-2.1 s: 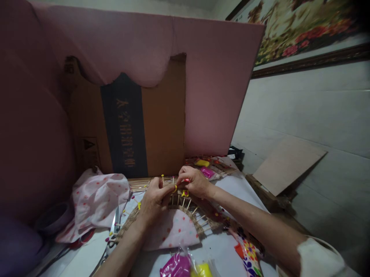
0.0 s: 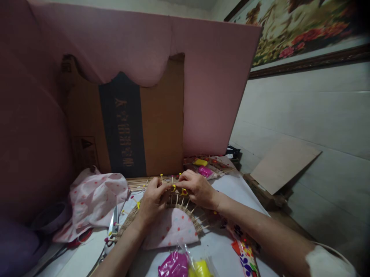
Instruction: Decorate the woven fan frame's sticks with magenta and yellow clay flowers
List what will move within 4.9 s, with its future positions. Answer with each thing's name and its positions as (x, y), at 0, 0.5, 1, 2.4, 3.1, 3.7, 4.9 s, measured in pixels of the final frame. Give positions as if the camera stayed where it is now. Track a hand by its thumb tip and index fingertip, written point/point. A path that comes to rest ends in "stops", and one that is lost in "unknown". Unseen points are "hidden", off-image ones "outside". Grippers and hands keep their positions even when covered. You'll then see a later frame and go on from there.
small magenta clay piece: hidden hidden (167, 188) hidden (174, 192) hidden (177, 194)
left hand: (168, 190)/(174, 186) (169, 190)/(173, 185) (158, 169)/(174, 177) (182, 190)/(178, 183) (176, 185)/(178, 188) (188, 192)/(185, 195) (181, 189)/(179, 189)
right hand: (185, 189)/(174, 187) (182, 189)/(174, 187) (181, 183)/(174, 182) (184, 192)/(179, 195) (185, 186)/(184, 190) (184, 191)/(187, 189) (185, 190)/(184, 193)

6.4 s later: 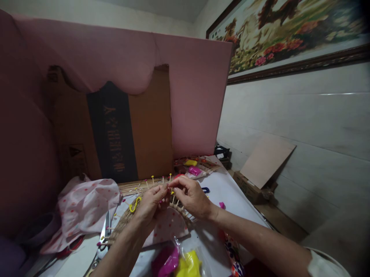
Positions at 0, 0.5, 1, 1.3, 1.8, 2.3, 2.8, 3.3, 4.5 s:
left hand: (171, 185)/(170, 193) (169, 183)/(168, 195) (172, 186)/(167, 197) (157, 182)/(156, 186) (151, 185)/(149, 184) (146, 186)/(149, 185) stops

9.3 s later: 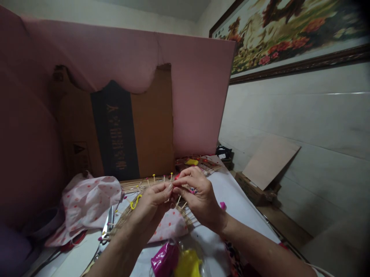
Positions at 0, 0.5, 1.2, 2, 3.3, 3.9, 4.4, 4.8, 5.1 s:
magenta clay packet: (165, 258) (165, 258) (165, 258) (165, 258) (165, 262) (179, 231) (186, 230) stops
small magenta clay piece: (164, 197) (165, 203) (168, 207) (162, 186) hidden hidden hidden hidden hidden
left hand: (176, 187)/(178, 191) (176, 185)/(174, 192) (176, 188)/(176, 192) (165, 183)/(165, 190) (182, 206)/(179, 204) (185, 211)/(187, 217) (189, 217)/(191, 218) (190, 214)/(192, 222) (189, 219)/(190, 231)
right hand: (175, 186)/(173, 186) (176, 186)/(175, 186) (177, 188)/(176, 188) (183, 180)/(183, 187) (185, 246)/(186, 253) (186, 217)/(192, 222) (189, 211)/(194, 218) (191, 207)/(196, 215) (192, 210)/(196, 216)

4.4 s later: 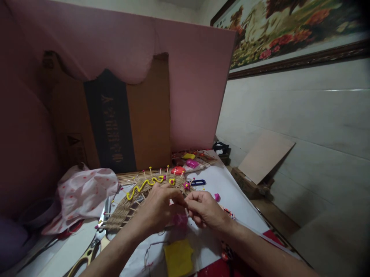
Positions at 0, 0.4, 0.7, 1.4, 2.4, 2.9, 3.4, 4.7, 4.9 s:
woven fan frame with sticks: (145, 196) (145, 196) (145, 196) (145, 196) (145, 196) (145, 196) (155, 194) stops
magenta clay packet: (180, 219) (179, 218) (179, 217) (163, 226) stops
left hand: (183, 207)/(185, 207) (184, 204)/(185, 211) (183, 209)/(184, 220) (173, 200)/(176, 198) (184, 194)/(188, 197) (177, 182)/(176, 186) (160, 172)/(162, 172) (160, 172)/(165, 174) (157, 172)/(164, 173)
right hand: (183, 201)/(187, 208) (186, 198)/(190, 205) (186, 200)/(190, 206) (188, 189)/(190, 205) (190, 191)/(188, 199) (193, 187)/(188, 202) (187, 190)/(186, 204) stops

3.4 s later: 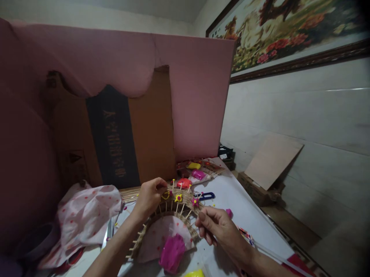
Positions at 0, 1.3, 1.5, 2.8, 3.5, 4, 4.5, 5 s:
magenta clay packet: (172, 252) (172, 252) (172, 252) (172, 252) (172, 252) (172, 252) (179, 248) (181, 248)
left hand: (166, 188)/(168, 188) (166, 188)/(171, 190) (163, 188)/(170, 188) (163, 190)/(169, 191) (166, 192)/(170, 195) (170, 200)/(173, 205) (176, 255)/(178, 215) (187, 259)/(184, 217)
right hand: (198, 211)/(197, 227) (196, 212)/(197, 228) (196, 212)/(197, 228) (197, 210)/(198, 225) (198, 210)/(199, 225) (197, 228)/(198, 233) (190, 242)/(186, 241) (197, 242)/(185, 245)

